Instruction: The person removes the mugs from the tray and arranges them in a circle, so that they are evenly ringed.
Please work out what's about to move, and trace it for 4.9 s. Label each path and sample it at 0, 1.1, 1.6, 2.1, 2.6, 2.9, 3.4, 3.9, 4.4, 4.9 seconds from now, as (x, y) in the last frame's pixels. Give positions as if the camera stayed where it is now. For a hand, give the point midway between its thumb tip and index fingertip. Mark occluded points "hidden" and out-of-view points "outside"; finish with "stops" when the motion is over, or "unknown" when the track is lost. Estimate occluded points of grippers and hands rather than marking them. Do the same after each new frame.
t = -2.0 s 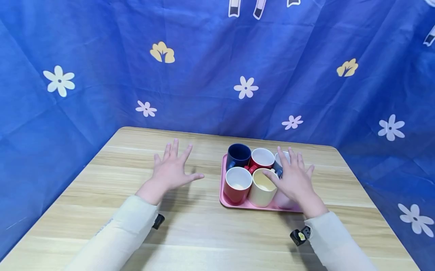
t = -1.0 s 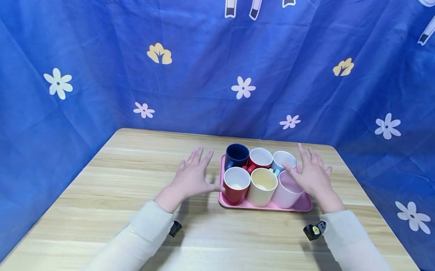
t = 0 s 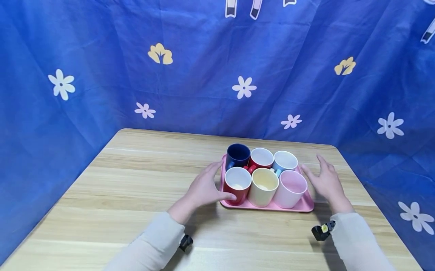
red mug with white interior: (237, 186) (237, 186) (237, 185) (237, 185) (237, 184) (236, 183) (231, 179) (216, 172) (203, 167) (193, 161)
left hand: (218, 178) (224, 184) (226, 183) (226, 182) (227, 182) (226, 180) (220, 174) (205, 167) (191, 162) (181, 155)
right hand: (301, 160) (301, 180) (299, 186) (298, 190) stops

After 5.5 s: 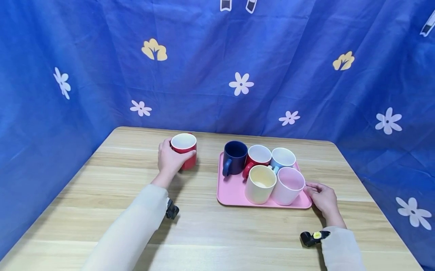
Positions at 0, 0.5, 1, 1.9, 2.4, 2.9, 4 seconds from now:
left hand: (172, 145) (171, 141) (170, 140) (170, 142) (169, 142) (169, 139) (216, 157)

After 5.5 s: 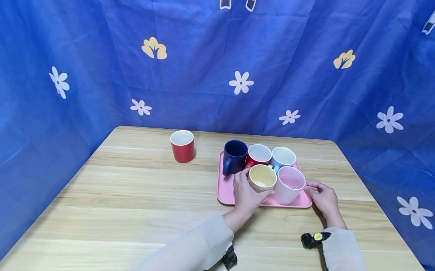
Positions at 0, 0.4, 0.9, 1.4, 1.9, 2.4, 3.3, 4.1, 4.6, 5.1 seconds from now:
pale yellow mug: (262, 184) (261, 183) (262, 181) (262, 171) (246, 162) (222, 158) (179, 172) (154, 170) (151, 161) (153, 154)
left hand: (251, 180) (251, 180) (252, 176) (251, 166) (236, 156) (210, 153) (166, 166) (140, 164) (137, 155) (139, 149)

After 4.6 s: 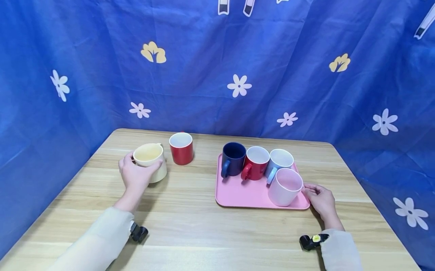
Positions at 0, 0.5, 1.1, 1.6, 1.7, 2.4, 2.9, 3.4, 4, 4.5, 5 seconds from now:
pale yellow mug: (150, 163) (152, 156) (155, 155) stops
left hand: (136, 157) (138, 150) (141, 149) (144, 150) (144, 150) (144, 149) (142, 152) (163, 160) (203, 167) (231, 172) (252, 179)

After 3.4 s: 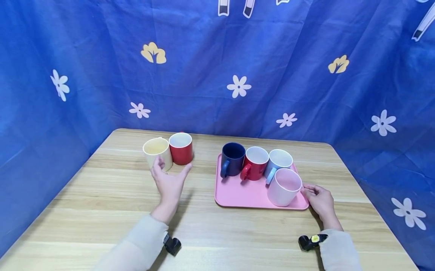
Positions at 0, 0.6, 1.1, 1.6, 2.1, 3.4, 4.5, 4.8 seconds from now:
pink mug: (285, 187) (285, 187) (285, 187) (285, 187) (285, 187) (286, 187) (277, 159) (258, 149)
left hand: (163, 160) (203, 167) (230, 172) (251, 179) (265, 182) (277, 182) (268, 153) (248, 142)

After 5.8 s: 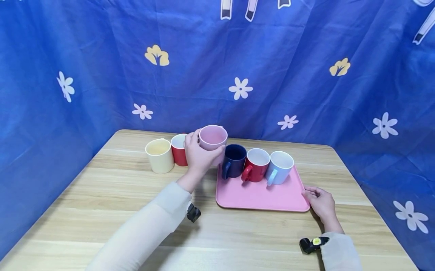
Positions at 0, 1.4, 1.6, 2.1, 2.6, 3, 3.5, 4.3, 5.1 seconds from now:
pink mug: (213, 145) (203, 159) stops
left hand: (202, 138) (191, 154) (190, 154) (190, 154) (189, 153) (188, 154) (191, 158) (213, 166) (216, 170)

